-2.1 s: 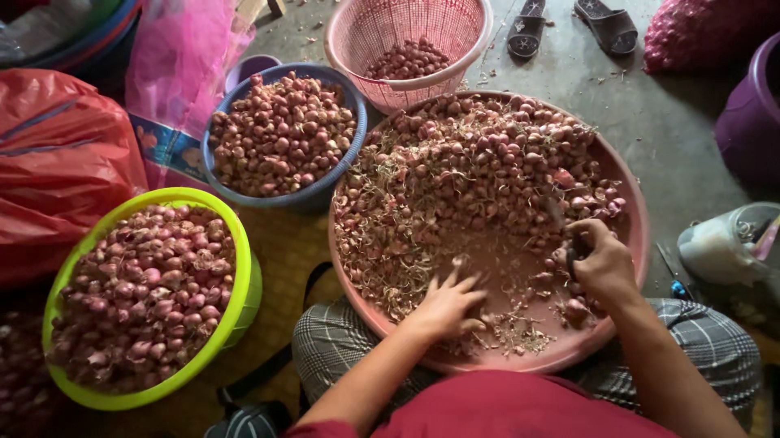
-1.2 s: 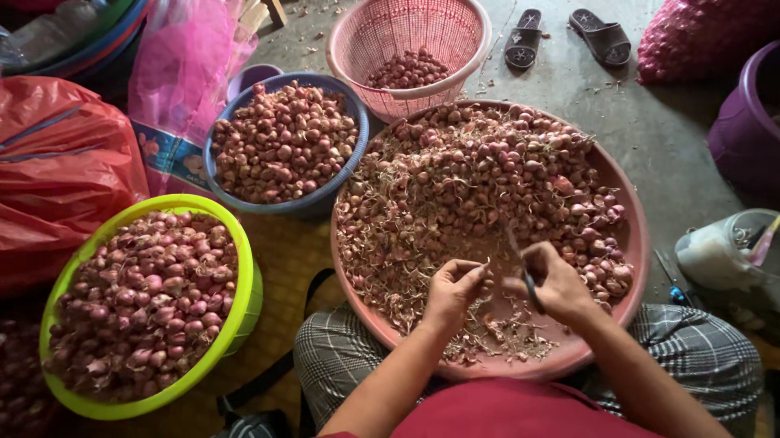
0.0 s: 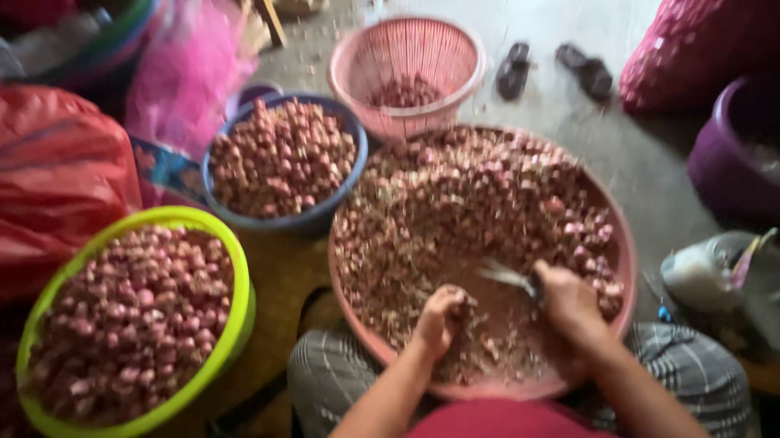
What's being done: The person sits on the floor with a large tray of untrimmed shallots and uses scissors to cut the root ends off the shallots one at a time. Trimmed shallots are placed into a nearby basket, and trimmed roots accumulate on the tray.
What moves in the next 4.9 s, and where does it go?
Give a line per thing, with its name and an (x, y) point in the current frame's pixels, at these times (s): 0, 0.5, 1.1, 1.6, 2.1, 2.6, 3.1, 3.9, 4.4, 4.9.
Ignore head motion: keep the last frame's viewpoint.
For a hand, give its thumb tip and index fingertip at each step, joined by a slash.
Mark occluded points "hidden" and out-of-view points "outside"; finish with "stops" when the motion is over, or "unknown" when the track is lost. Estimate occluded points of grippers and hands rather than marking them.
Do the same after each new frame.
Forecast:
black-handled scissors: (519, 281) (506, 299) (502, 310) (510, 301) (505, 312) (503, 318) (525, 265) (494, 285) (506, 312) (522, 265)
small handful of shallots: (459, 309) (479, 306) (472, 304) stops
left hand: (460, 296)/(461, 293) (484, 301)/(484, 298) (483, 301)/(480, 296) (472, 297)/(474, 289) (471, 298)/(466, 289) (473, 303)/(468, 297) (461, 293)/(465, 295) (477, 296)/(479, 291) (479, 300)/(476, 294) (461, 293)/(468, 291)
right hand: (542, 284)/(537, 270) (490, 292)/(499, 275) (498, 337)/(513, 311) (503, 325)/(515, 301) (508, 337)/(522, 319) (504, 342)/(516, 325) (545, 281)/(539, 258) (486, 295)/(491, 271) (502, 337)/(515, 316) (534, 272)/(537, 254)

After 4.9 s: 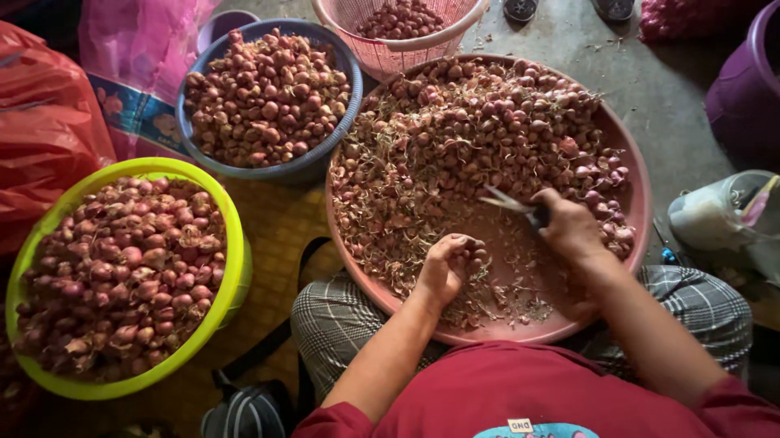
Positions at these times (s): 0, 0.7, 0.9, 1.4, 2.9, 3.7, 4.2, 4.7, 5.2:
black-handled scissors: (523, 209) (501, 233) (515, 256) (513, 227) (541, 232) (488, 212) (473, 239) (497, 240) (492, 254)
small handful of shallots: (470, 254) (481, 255) (472, 249) (467, 253) (466, 260) (452, 255) (456, 255) (455, 234) (455, 235)
left hand: (460, 240)/(467, 238) (478, 249)/(479, 242) (474, 245)/(471, 238) (464, 246)/(462, 241) (462, 248)/(463, 242) (456, 233)/(461, 232) (462, 241)/(462, 239) (446, 220)/(451, 206) (452, 228)/(453, 219)
right hand: (534, 216)/(539, 198) (494, 251)/(499, 223) (506, 278)/(521, 252) (504, 256)/(516, 238) (534, 248)/(547, 227) (512, 226)/(503, 204) (472, 248)/(471, 229) (488, 262)/(495, 232) (488, 274)/(494, 247)

